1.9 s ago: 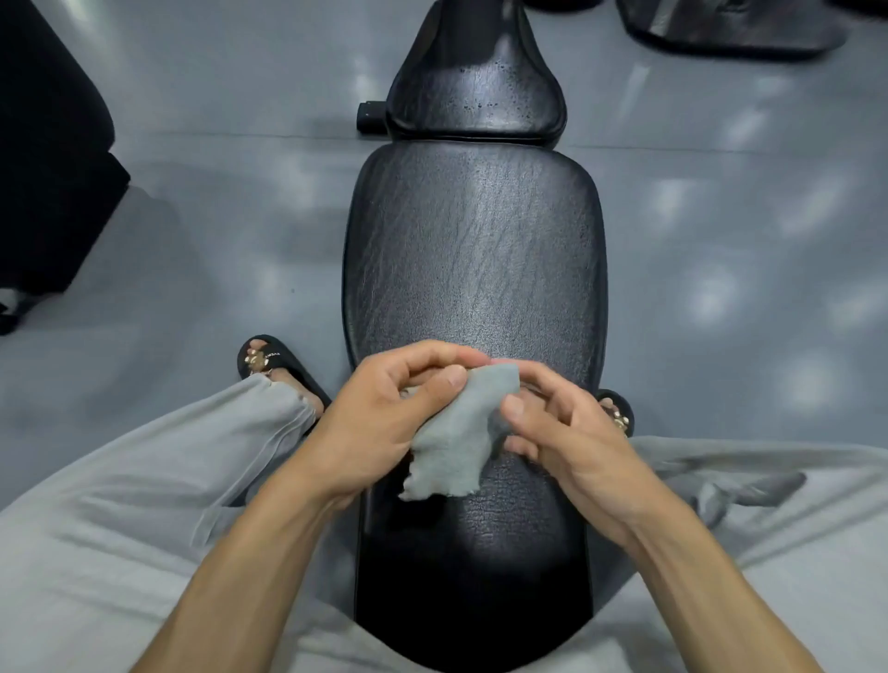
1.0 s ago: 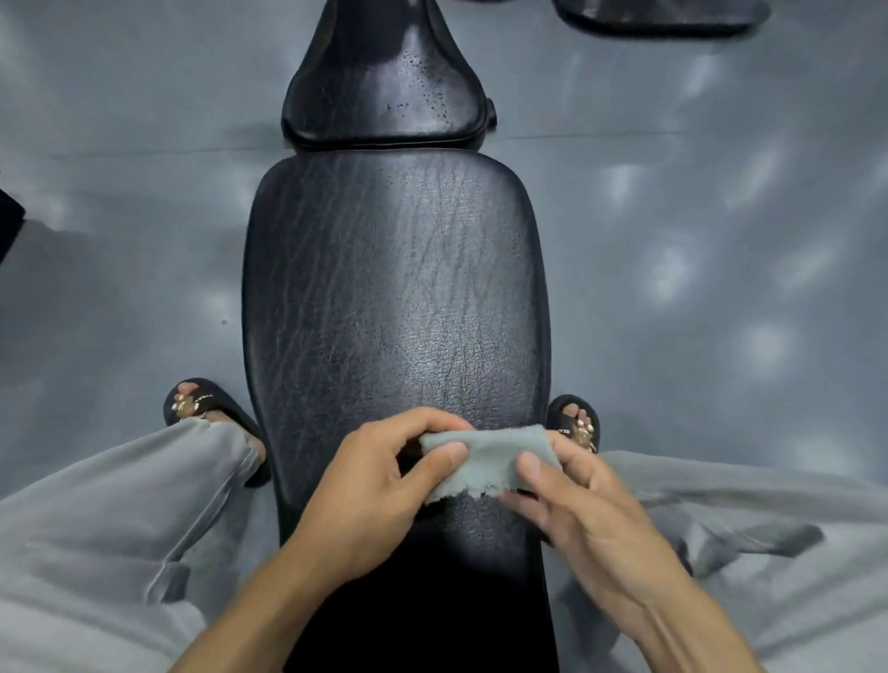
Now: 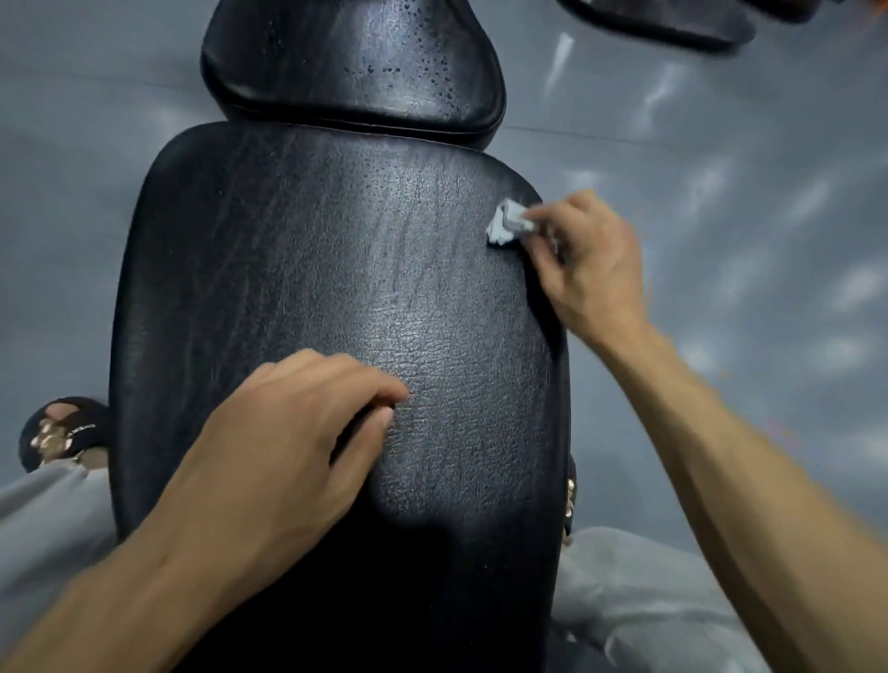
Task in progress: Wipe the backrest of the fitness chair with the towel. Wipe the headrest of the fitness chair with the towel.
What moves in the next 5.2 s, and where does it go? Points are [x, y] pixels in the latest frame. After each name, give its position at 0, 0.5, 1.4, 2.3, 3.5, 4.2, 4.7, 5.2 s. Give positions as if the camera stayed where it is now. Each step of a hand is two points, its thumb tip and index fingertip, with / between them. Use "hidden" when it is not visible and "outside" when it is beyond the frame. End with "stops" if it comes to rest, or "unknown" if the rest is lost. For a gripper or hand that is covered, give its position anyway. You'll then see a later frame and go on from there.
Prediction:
small grey towel: [511, 223] [491, 342] [440, 187] [463, 193] [89, 612] outside [492, 569] [235, 664]
left hand: [391, 413]/[405, 402] [338, 401]/[357, 389] [185, 375]/[226, 342] [76, 364]/[129, 336] outside [156, 505]/[213, 485] [156, 490]/[216, 468] [82, 464]/[153, 439]
right hand: [526, 236]/[527, 229] [514, 357]/[512, 344] [450, 152]/[456, 168] [478, 164]/[479, 171] [95, 596]/[105, 585] outside [505, 559]/[526, 563] [251, 634]/[243, 619]

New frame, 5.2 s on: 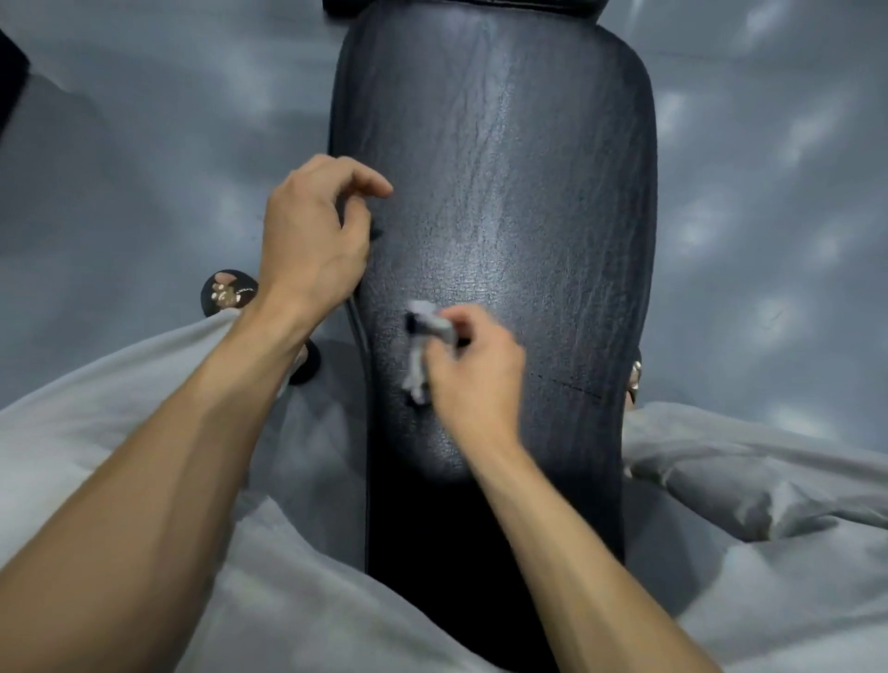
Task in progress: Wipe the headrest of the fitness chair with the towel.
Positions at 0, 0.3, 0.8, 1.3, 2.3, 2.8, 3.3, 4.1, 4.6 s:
small grey towel: [425, 350] [500, 307] [599, 167] [648, 13] outside outside outside outside outside
left hand: [351, 197]/[385, 191] [348, 174]/[384, 165] [417, 222]/[419, 208] [491, 46]/[493, 40] [518, 28]/[529, 12] [518, 24]/[529, 9] [516, 24]/[527, 11] stops
right hand: [433, 334]/[429, 323] [505, 287]/[503, 276] [605, 149]/[615, 134] outside outside outside outside outside outside

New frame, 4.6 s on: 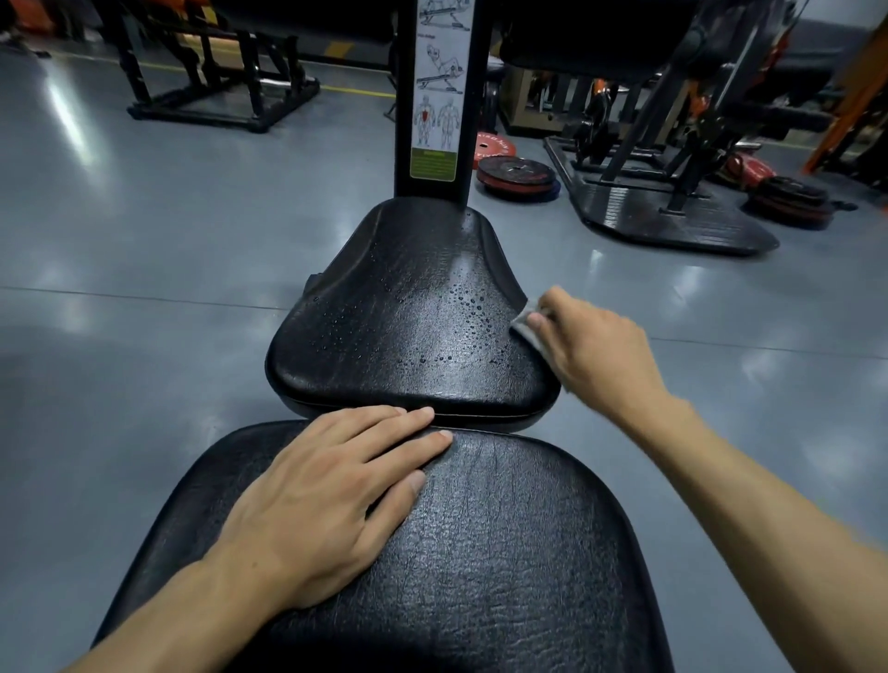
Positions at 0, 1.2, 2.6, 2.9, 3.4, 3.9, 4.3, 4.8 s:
small grey towel: [529, 326] [488, 341] [437, 350] [512, 345] [509, 363] [487, 363] [411, 360] [374, 354]
left hand: [419, 472]/[440, 434] [417, 471]/[440, 433] [413, 473]/[436, 438] [412, 471]/[435, 436] [411, 470]/[434, 438] [406, 467]/[423, 440] [393, 454]/[402, 452] [373, 447]/[375, 471]
right hand: [521, 319]/[542, 320] [478, 334]/[500, 331] [428, 341]/[455, 341] [504, 312]/[524, 318] [503, 326]/[529, 333] [481, 326]/[510, 331] [399, 324]/[433, 328] [363, 325]/[400, 328]

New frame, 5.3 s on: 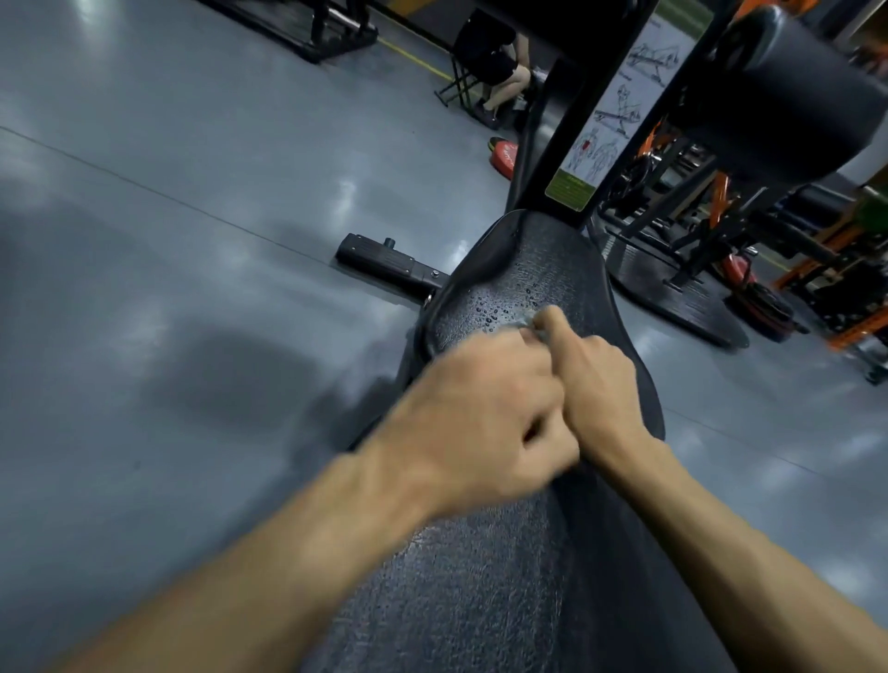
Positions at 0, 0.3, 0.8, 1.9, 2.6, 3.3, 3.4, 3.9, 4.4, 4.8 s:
small grey towel: [523, 330] [471, 365] [488, 329] [440, 351] [496, 260] [447, 309] [449, 315] [522, 292] [535, 301] [635, 353]
left hand: [555, 407]/[532, 428] [426, 256]/[452, 240] [369, 319]/[402, 299] [390, 318]/[415, 301] [386, 320]/[415, 304] [391, 318]/[419, 300] [393, 318]/[420, 299] [398, 315]/[424, 297] [409, 318]/[436, 296] [411, 320]/[438, 294]
right hand: [521, 335]/[539, 333] [463, 320]/[484, 316] [473, 288]/[495, 287] [424, 320]/[450, 323] [465, 229]/[483, 230] [419, 271]/[437, 267] [424, 280]/[438, 271] [506, 253]/[524, 251] [530, 258]/[536, 269] [628, 315]/[644, 326]

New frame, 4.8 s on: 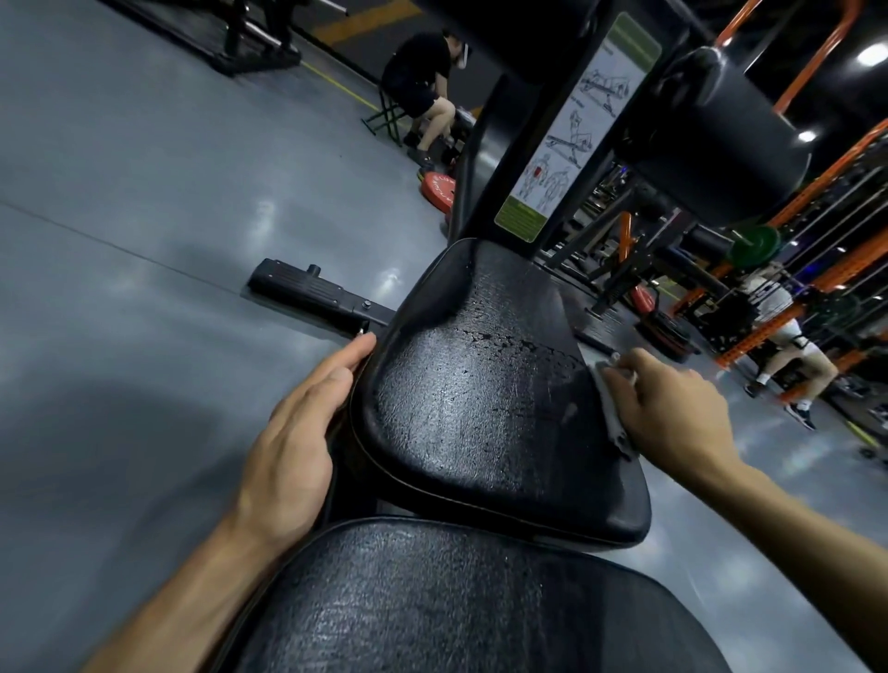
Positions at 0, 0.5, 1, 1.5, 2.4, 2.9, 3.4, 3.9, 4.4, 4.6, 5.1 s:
small grey towel: [610, 404] [588, 402] [534, 426] [608, 386] [469, 318] [459, 292] [415, 311] [416, 296] [373, 397] [366, 358] [355, 385]
left hand: [344, 381]/[379, 341] [340, 377]/[368, 345] [328, 388]/[353, 354] [331, 381]/[349, 351] [344, 384]/[379, 343] [348, 383]/[376, 345] [282, 358]/[319, 318] [269, 354]/[307, 314] [242, 345]/[281, 315] [217, 345]/[256, 315] [207, 340]/[250, 305]
right hand: [602, 361]/[615, 370] [584, 364]/[594, 370] [532, 391]/[547, 389] [606, 352]/[616, 365] [452, 283]/[471, 282] [438, 261]/[452, 261] [365, 300]/[383, 296] [368, 313]/[403, 293] [312, 402]/[327, 378] [314, 369]/[330, 344] [288, 365]/[309, 341]

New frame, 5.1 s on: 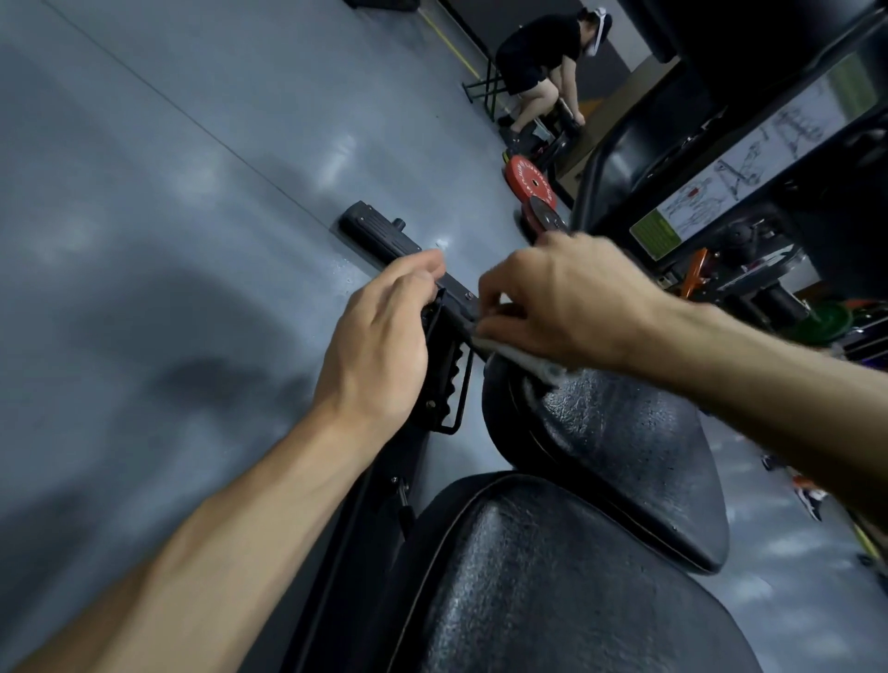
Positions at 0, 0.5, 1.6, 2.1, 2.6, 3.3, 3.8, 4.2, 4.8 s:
small grey towel: [518, 355] [573, 347] [681, 554] [820, 666] [740, 588] [753, 504] [704, 421] [719, 405] [695, 332]
left hand: [420, 279]/[457, 256] [435, 286]/[469, 257] [572, 312]/[610, 321] [788, 441]/[756, 463] [716, 481]/[700, 447] [685, 465]/[676, 417] stops
right hand: [465, 320]/[480, 302] [581, 353]/[596, 332] [710, 585]/[682, 563] outside/[851, 669] [736, 599]/[740, 590] [766, 514]/[742, 511] [719, 438]/[702, 411] [721, 430]/[701, 380] [690, 351]/[693, 324]

